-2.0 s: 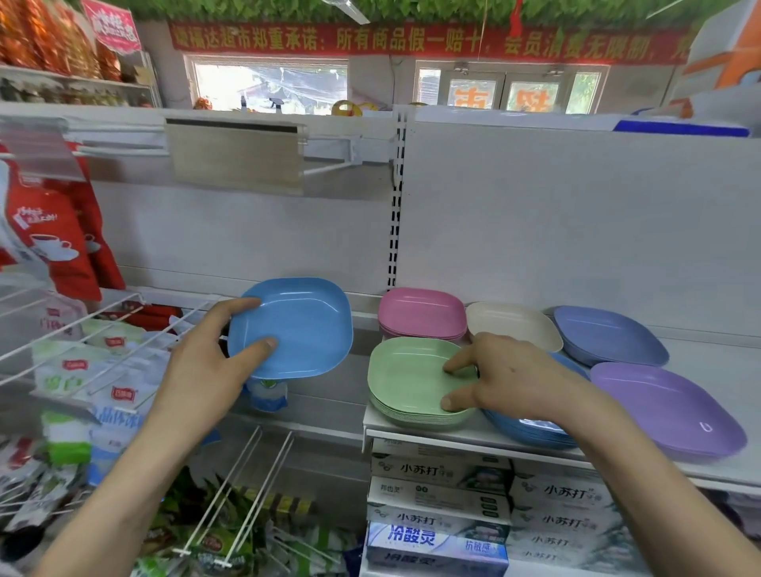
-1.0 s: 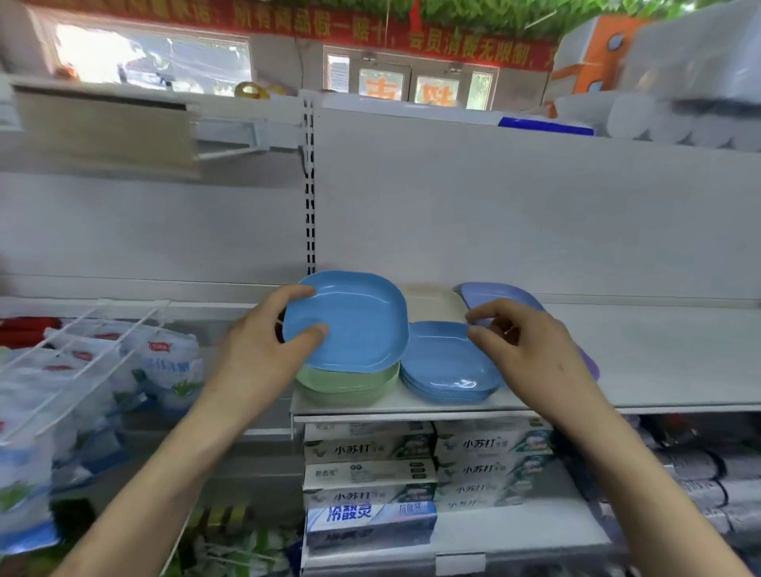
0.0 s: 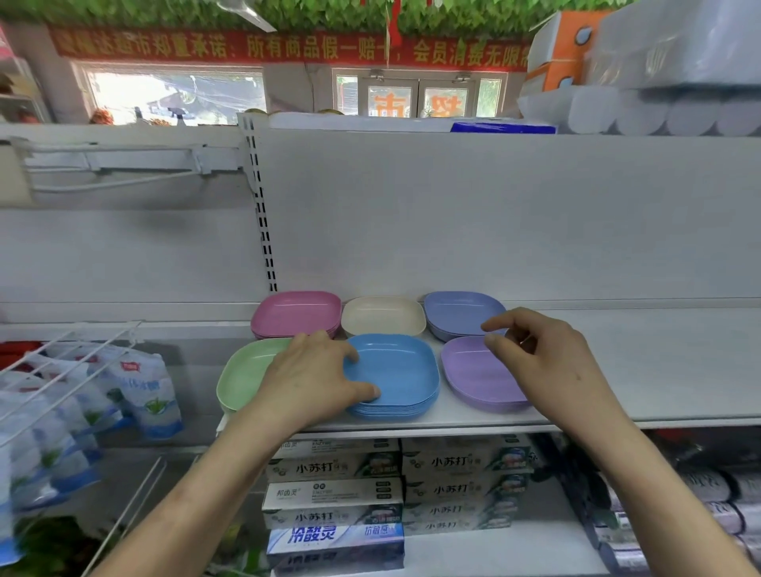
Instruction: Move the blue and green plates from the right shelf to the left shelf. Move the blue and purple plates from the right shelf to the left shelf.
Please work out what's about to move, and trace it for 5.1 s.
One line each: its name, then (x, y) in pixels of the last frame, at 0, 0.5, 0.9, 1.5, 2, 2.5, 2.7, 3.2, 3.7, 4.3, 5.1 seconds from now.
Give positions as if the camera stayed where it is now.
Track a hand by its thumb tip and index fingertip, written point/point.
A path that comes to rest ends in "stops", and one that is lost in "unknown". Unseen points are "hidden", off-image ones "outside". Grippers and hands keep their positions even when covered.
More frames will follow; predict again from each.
left hand: (379, 386)/(360, 349) (398, 350)/(384, 326) (588, 366)/(588, 348) outside outside outside outside outside outside outside outside
right hand: (493, 336)/(484, 332) (511, 340)/(504, 336) (681, 374)/(671, 365) outside outside outside outside outside outside outside outside

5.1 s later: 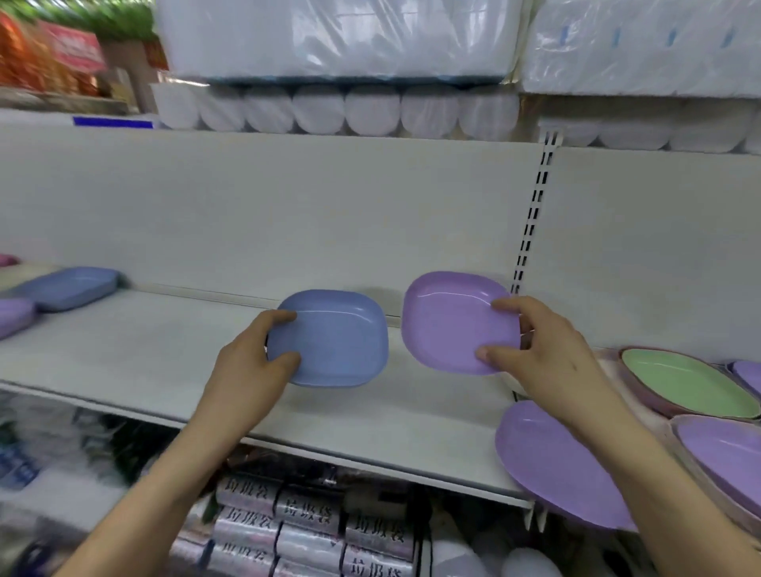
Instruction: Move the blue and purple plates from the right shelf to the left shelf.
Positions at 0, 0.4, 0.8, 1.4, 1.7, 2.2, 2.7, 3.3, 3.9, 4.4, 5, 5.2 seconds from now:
periwinkle blue plate: (328, 338) (152, 367) outside outside outside outside outside (49, 254) (81, 285) stops
purple plate: (460, 322) (289, 351) outside outside outside outside outside (13, 291) (45, 293) (10, 299) outside outside
left hand: (288, 356)/(294, 315) (96, 398)/(103, 350) outside outside outside outside outside outside/(23, 236) (45, 281)/(51, 279) (18, 267)/(41, 258) outside outside
right hand: (483, 349)/(492, 303) (308, 382)/(314, 328) (7, 418)/(13, 356) outside outside outside outside outside/(10, 279) (30, 316)/(42, 281) outside/(9, 282) outside/(2, 314) outside/(1, 316)

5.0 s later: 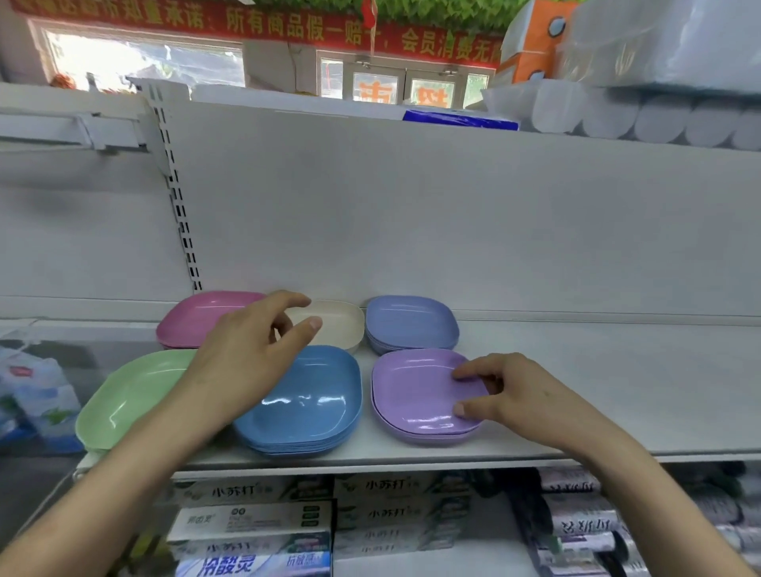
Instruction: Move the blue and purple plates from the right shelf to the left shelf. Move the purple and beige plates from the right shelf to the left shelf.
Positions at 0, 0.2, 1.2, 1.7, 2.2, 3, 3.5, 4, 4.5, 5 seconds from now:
left hand: (313, 316)/(311, 299) (321, 322)/(321, 304) outside outside outside outside outside outside outside outside
right hand: (456, 407)/(454, 375) (453, 411)/(451, 378) outside outside outside outside outside outside outside outside

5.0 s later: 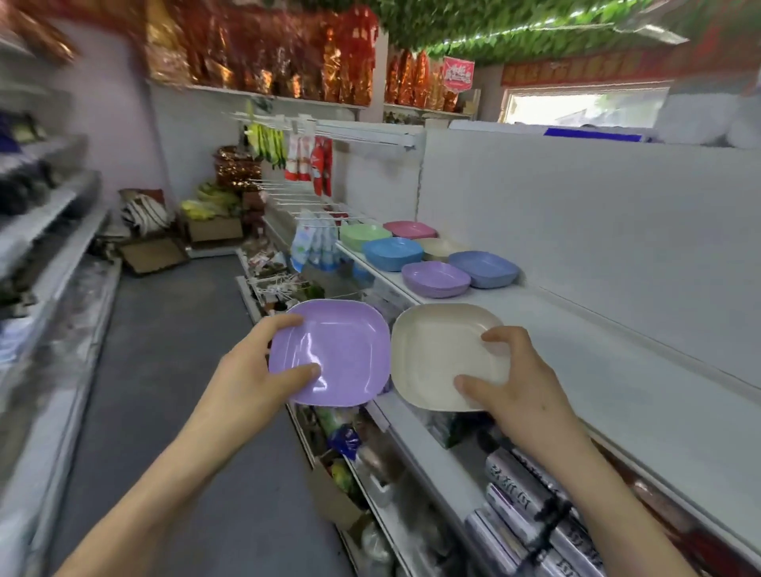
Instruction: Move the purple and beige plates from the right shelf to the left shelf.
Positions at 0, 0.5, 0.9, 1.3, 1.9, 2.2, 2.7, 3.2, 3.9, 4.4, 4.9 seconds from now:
purple plate: (329, 352) (219, 300) (242, 242) (283, 210) (363, 203) (374, 209) (371, 206) (368, 209) (368, 211) (401, 218) (427, 263)
beige plate: (451, 357) (329, 299) (327, 243) (355, 222) (430, 224) (439, 229) (445, 232) (439, 244) stops
left hand: (315, 366)/(305, 319) (206, 311)/(195, 277) (232, 249)/(224, 224) (274, 215)/(272, 195) (357, 209)/(366, 195) (369, 215)/(381, 203) (368, 214)/(373, 199) (365, 215)/(369, 200) (364, 218)/(369, 203) (399, 227)/(409, 210) (424, 264)/(441, 254)
right hand: (460, 378)/(485, 338) (331, 312)/(348, 282) (328, 249)/(344, 228) (354, 228)/(370, 208) (425, 234)/(447, 219) (434, 238)/(458, 227) (441, 237)/(469, 227) (432, 247)/(452, 251) (436, 233)/(457, 237) (474, 243)/(478, 248) (521, 277)/(518, 278)

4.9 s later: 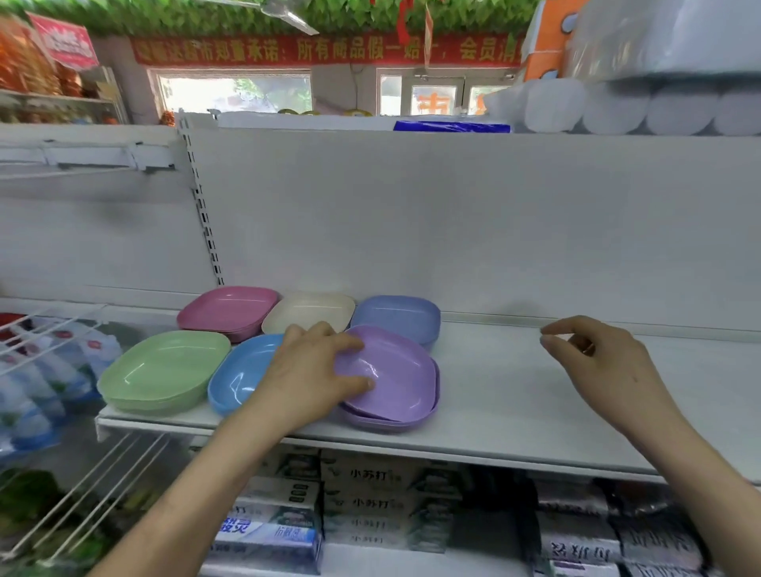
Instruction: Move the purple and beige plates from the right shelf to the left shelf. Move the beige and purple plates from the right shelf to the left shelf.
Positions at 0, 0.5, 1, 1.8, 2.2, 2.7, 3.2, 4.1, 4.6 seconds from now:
purple plate: (384, 375) (391, 384) (369, 372) stops
left hand: (376, 378)/(366, 339) (380, 396)/(369, 355) (475, 364)/(474, 335) outside outside outside outside outside outside
right hand: (547, 336)/(540, 339) (534, 341)/(525, 342) (601, 388)/(595, 380) outside outside outside outside outside outside

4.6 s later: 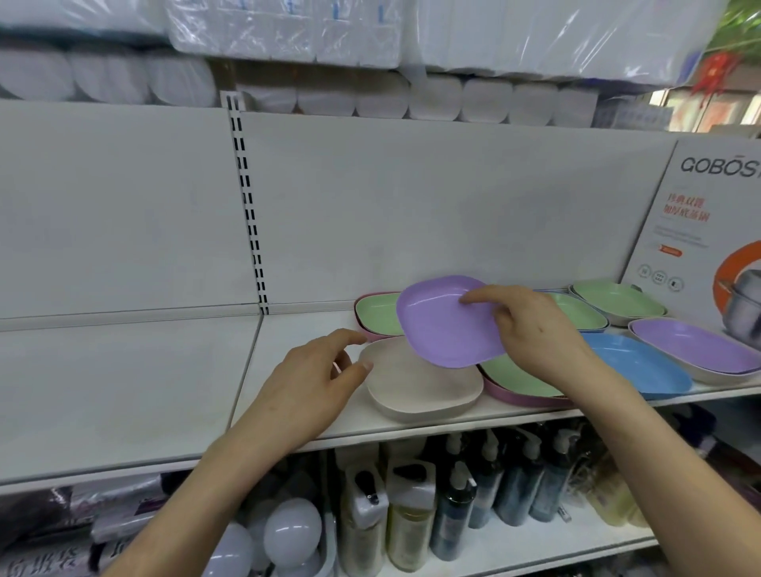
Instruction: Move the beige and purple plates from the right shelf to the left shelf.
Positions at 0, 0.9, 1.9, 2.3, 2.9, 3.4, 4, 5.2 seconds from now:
purple plate: (452, 321) (501, 337) (233, 374) outside hidden hidden outside outside
beige plate: (419, 381) (414, 371) (82, 427) outside hidden hidden hidden outside
left hand: (367, 355)/(370, 335) (420, 394)/(380, 356) (29, 480)/(11, 412) outside unknown
right hand: (506, 312)/(466, 298) (520, 357)/(526, 299) (238, 401)/(247, 345) outside unknown

